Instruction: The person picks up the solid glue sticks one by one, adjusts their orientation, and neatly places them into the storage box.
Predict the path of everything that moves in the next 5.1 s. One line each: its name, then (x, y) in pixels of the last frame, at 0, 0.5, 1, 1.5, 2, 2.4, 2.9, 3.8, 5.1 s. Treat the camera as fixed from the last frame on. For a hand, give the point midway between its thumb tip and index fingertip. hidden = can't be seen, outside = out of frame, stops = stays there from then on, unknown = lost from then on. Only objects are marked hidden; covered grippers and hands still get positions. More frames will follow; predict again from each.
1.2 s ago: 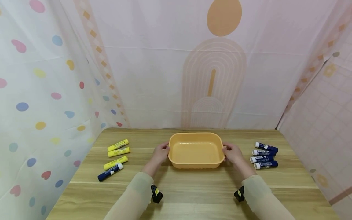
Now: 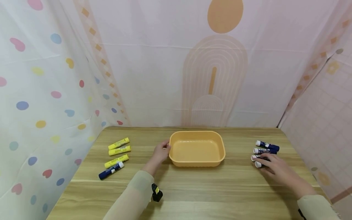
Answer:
blue and white glue stick: (266, 164) (266, 166) (266, 167) (259, 153) (249, 151) (235, 146) (210, 144) (183, 148) (177, 152)
right hand: (248, 164) (255, 163) (253, 163) (246, 150) (239, 144) (226, 141) (201, 139) (173, 141) (175, 143)

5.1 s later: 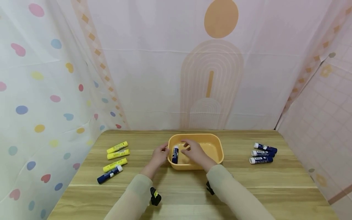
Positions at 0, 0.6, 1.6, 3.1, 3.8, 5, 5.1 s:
blue and white glue stick: (261, 160) (261, 160) (260, 160) (260, 157) (252, 152) (206, 145) (204, 146)
right hand: (173, 146) (202, 153) (247, 161) (248, 155) (241, 148) (198, 141) (195, 141)

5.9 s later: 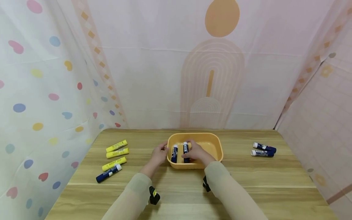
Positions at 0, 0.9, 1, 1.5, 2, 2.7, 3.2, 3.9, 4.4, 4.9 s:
blue and white glue stick: (262, 153) (262, 153) (262, 153) (262, 153) (262, 153) (262, 153) (260, 154) (257, 152) (250, 150) (236, 145)
right hand: (176, 148) (172, 148) (173, 147) (189, 142) (216, 147) (244, 150) (250, 151) (244, 149) (239, 145) (227, 140)

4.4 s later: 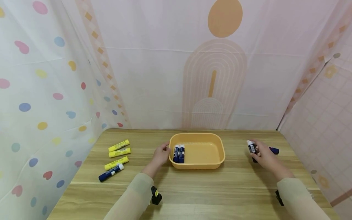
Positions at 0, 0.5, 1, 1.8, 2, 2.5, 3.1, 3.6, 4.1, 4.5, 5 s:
blue and white glue stick: (252, 151) (239, 145) (222, 144) (199, 147) (196, 149) (190, 153) stops
right hand: (241, 146) (229, 141) (212, 142) (190, 141) (186, 143) (179, 150) (177, 149) (186, 142) (208, 148) (227, 152) (245, 152)

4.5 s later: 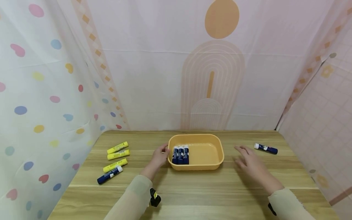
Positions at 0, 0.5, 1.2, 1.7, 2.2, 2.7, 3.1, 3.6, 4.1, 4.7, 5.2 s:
blue and white glue stick: (266, 149) (266, 149) (264, 148) (264, 148) (263, 151) (256, 145) (254, 146) (247, 150) (230, 150) (210, 152) (198, 149)
right hand: (226, 152) (244, 152) (249, 145) (253, 145) (253, 147) (246, 140) (242, 141) (236, 145) (221, 146) (201, 149) (188, 144)

